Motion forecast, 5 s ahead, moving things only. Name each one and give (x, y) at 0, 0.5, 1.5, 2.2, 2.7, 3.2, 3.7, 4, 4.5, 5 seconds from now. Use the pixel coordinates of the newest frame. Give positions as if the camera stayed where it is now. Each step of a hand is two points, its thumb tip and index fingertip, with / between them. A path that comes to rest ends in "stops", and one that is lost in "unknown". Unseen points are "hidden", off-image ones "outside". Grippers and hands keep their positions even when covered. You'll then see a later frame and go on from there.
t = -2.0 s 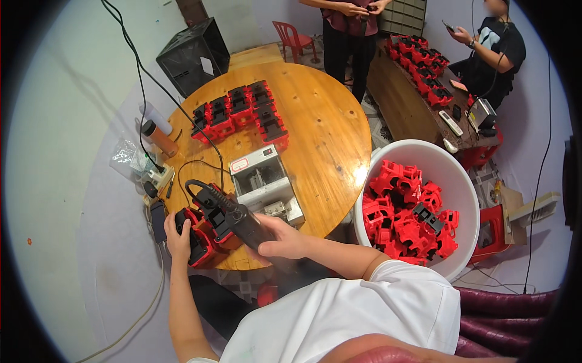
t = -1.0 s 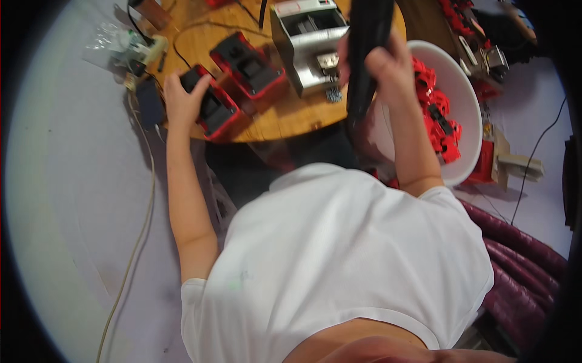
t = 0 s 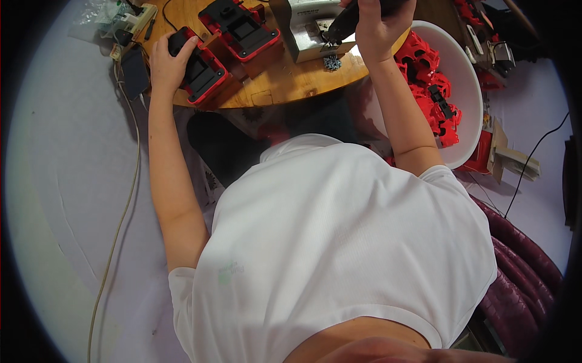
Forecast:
black electric screwdriver: (353, 15) (352, 19) (207, 45) (160, 77) (189, 56) (351, 11) (354, 13) (351, 13) outside outside
red and black plastic housing: (197, 68) (197, 68) (206, 64) (214, 73) (206, 68) (202, 72) (200, 73) (200, 72) (205, 74) (208, 73)
left hand: (196, 38)/(173, 33) (195, 37)/(173, 32) (195, 37)/(176, 32) (199, 43)/(180, 23) (188, 40)/(173, 34) (198, 33)/(183, 19) (194, 33)/(184, 22) (195, 32)/(185, 22) (199, 30)/(204, 11) (201, 32)/(204, 11)
right hand: outside outside outside (143, 63)/(152, 15) outside outside outside outside outside outside

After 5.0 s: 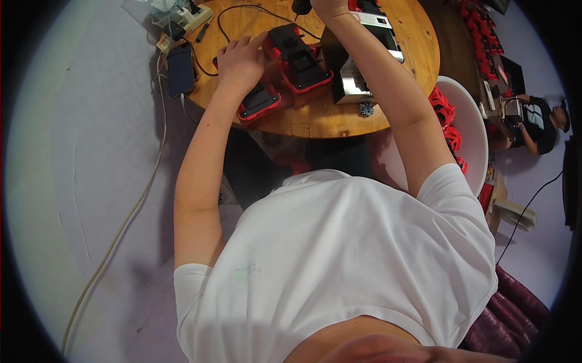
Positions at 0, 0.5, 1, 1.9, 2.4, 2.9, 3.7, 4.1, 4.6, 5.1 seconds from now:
black electric screwdriver: (303, 5) (295, 11) (391, 66) (311, 31) (264, 20) (262, 26) (392, 75) (319, 40) (241, 29) (239, 34)
left hand: (257, 51)/(264, 32) (259, 52)/(265, 34) (256, 48)/(262, 31) (257, 56)/(233, 39) (262, 55)/(237, 42) (263, 56)/(236, 43) unknown
right hand: outside outside (406, 23)/(414, 14) outside outside outside (412, 48)/(423, 33) outside outside outside

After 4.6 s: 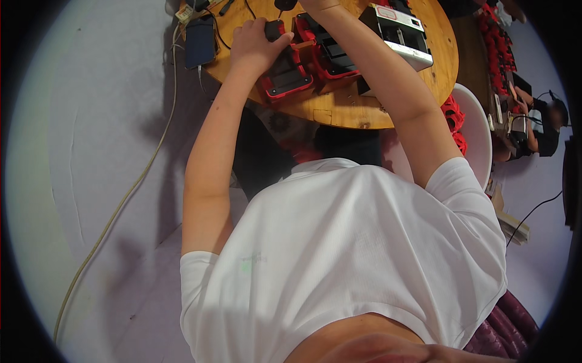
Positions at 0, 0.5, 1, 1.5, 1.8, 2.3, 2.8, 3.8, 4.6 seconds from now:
black electric screwdriver: (286, 4) (284, 8) (433, 74) (420, 71) (411, 70) (414, 74) (251, 5) (239, 9) outside
red and black plastic housing: (284, 65) (285, 63) (274, 66) (272, 62) (276, 61) (268, 60) (277, 59) (285, 60) (268, 72)
left hand: (291, 38)/(264, 23) (294, 35)/(268, 21) (286, 33)/(261, 19) (284, 33)/(257, 18) (287, 33)/(261, 18) (282, 37)/(256, 17) (278, 47)/(253, 35) (286, 49)/(252, 34) (320, 35)/(298, 15)
right hand: outside outside (454, 47)/(464, 40) (438, 26)/(438, 18) (412, 26)/(426, 21) (434, 19)/(430, 17) outside outside outside

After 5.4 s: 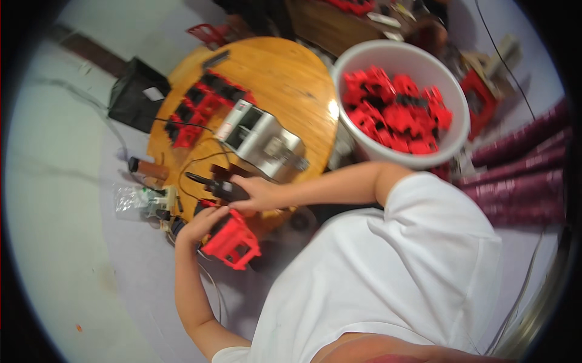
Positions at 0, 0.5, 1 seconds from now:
black electric screwdriver: (232, 191) (223, 195) (250, 195)
red and black plastic housing: (227, 236) (171, 207) hidden
left hand: (223, 208)/(228, 216) (181, 145)/(211, 141) (303, 115)/(302, 110)
right hand: (232, 209)/(230, 188) (217, 208)/(217, 193) (230, 201)/(232, 189)

